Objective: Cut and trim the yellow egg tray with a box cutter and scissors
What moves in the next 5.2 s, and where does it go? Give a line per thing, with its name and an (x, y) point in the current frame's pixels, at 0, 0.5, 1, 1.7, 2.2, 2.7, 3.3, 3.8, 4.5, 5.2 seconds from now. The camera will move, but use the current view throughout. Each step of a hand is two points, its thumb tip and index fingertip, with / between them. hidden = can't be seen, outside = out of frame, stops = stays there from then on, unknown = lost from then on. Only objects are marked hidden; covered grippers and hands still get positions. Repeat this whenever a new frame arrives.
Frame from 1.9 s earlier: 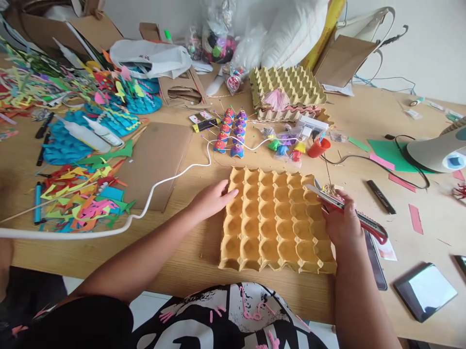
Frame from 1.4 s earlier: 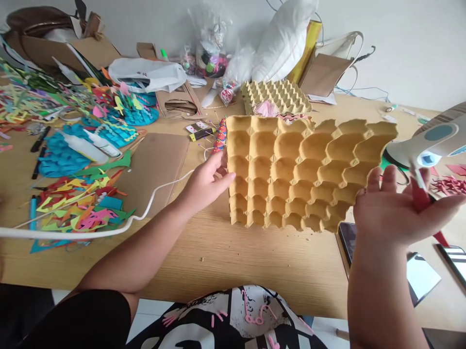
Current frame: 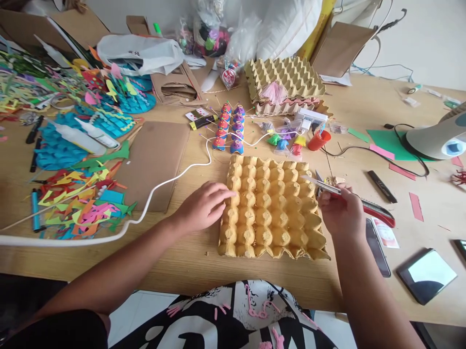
red box cutter: (352, 200) (283, 226) (276, 237) (267, 240) (262, 235) (265, 238) (296, 203) (266, 180) stops
left hand: (223, 202)/(236, 196) (253, 198)/(252, 192) stops
right hand: (339, 189)/(337, 190) (268, 212)/(267, 206) (259, 225)/(261, 217) (257, 225)/(256, 218) (257, 219)/(259, 225) (256, 223)/(260, 227) (275, 196)/(281, 189) (256, 175)/(261, 172) (253, 174)/(259, 173) (254, 173)/(258, 170)

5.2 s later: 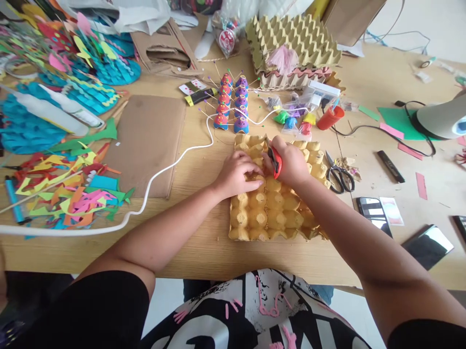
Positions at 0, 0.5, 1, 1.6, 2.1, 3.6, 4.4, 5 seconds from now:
red box cutter: (275, 159) (274, 160) (274, 161) (274, 162) (275, 161) (277, 172) stops
right hand: (264, 154)/(268, 150) (265, 154)/(270, 152) (264, 155)/(269, 153) (265, 154)/(268, 154) (264, 153)/(270, 152) (268, 163)/(272, 164) stops

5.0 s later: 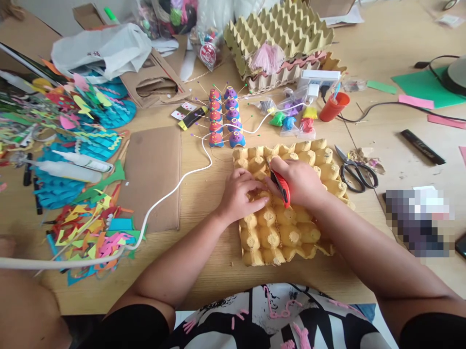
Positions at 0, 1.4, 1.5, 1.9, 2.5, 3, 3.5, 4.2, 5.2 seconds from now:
red box cutter: (280, 185) (279, 188) (280, 188) (282, 186) (279, 185) (282, 189) (303, 163) (289, 183) (287, 183)
right hand: (268, 179)/(274, 176) (266, 179)/(272, 176) (267, 180)/(273, 176) (267, 178)/(274, 175) (268, 178)/(273, 174) (269, 180)/(274, 177) (283, 158)/(290, 154) (273, 175)/(278, 172) (271, 176)/(277, 171)

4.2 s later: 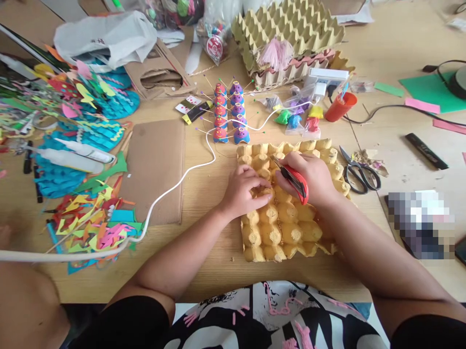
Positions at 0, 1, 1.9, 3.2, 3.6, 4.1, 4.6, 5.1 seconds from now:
red box cutter: (293, 181) (291, 181) (296, 206) (291, 208) stops
right hand: (278, 173)/(283, 170) (276, 173)/(282, 169) (278, 196)/(284, 194) (281, 200)/(284, 201) stops

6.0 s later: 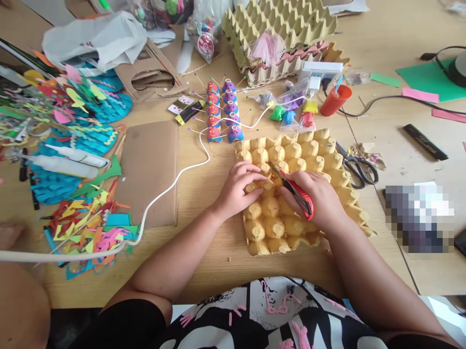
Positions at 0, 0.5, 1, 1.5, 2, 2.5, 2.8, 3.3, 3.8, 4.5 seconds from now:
red box cutter: (296, 193) (293, 205) (294, 201) (310, 229) (305, 227) (308, 225) (307, 222) (308, 206) (304, 227) (305, 225)
right hand: (281, 189)/(285, 184) (280, 195)/(283, 195) (282, 192)/(285, 191) (292, 209)/(297, 216) (288, 207)/(294, 214) (291, 207)/(295, 213) (288, 207)/(296, 209) (284, 194)/(291, 192) (283, 201)/(288, 207) (286, 203)/(294, 212)

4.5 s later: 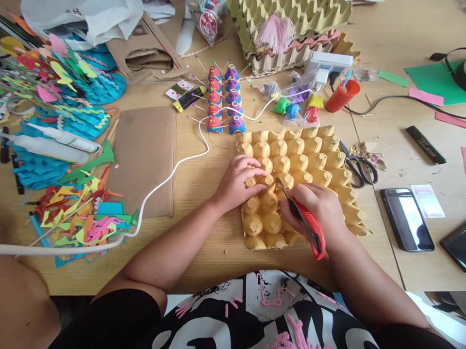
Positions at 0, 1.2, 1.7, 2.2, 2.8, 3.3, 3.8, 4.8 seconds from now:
red box cutter: (306, 222) (305, 251) (316, 249) (328, 248) (360, 269) (336, 254) (328, 252) (324, 247)
right hand: (288, 199)/(295, 208) (287, 218)/(294, 228) (290, 217)/(301, 230) (291, 214)/(300, 224) (304, 248)/(306, 255) (294, 249)/(291, 251) (291, 252)/(286, 254) (292, 249)/(284, 251)

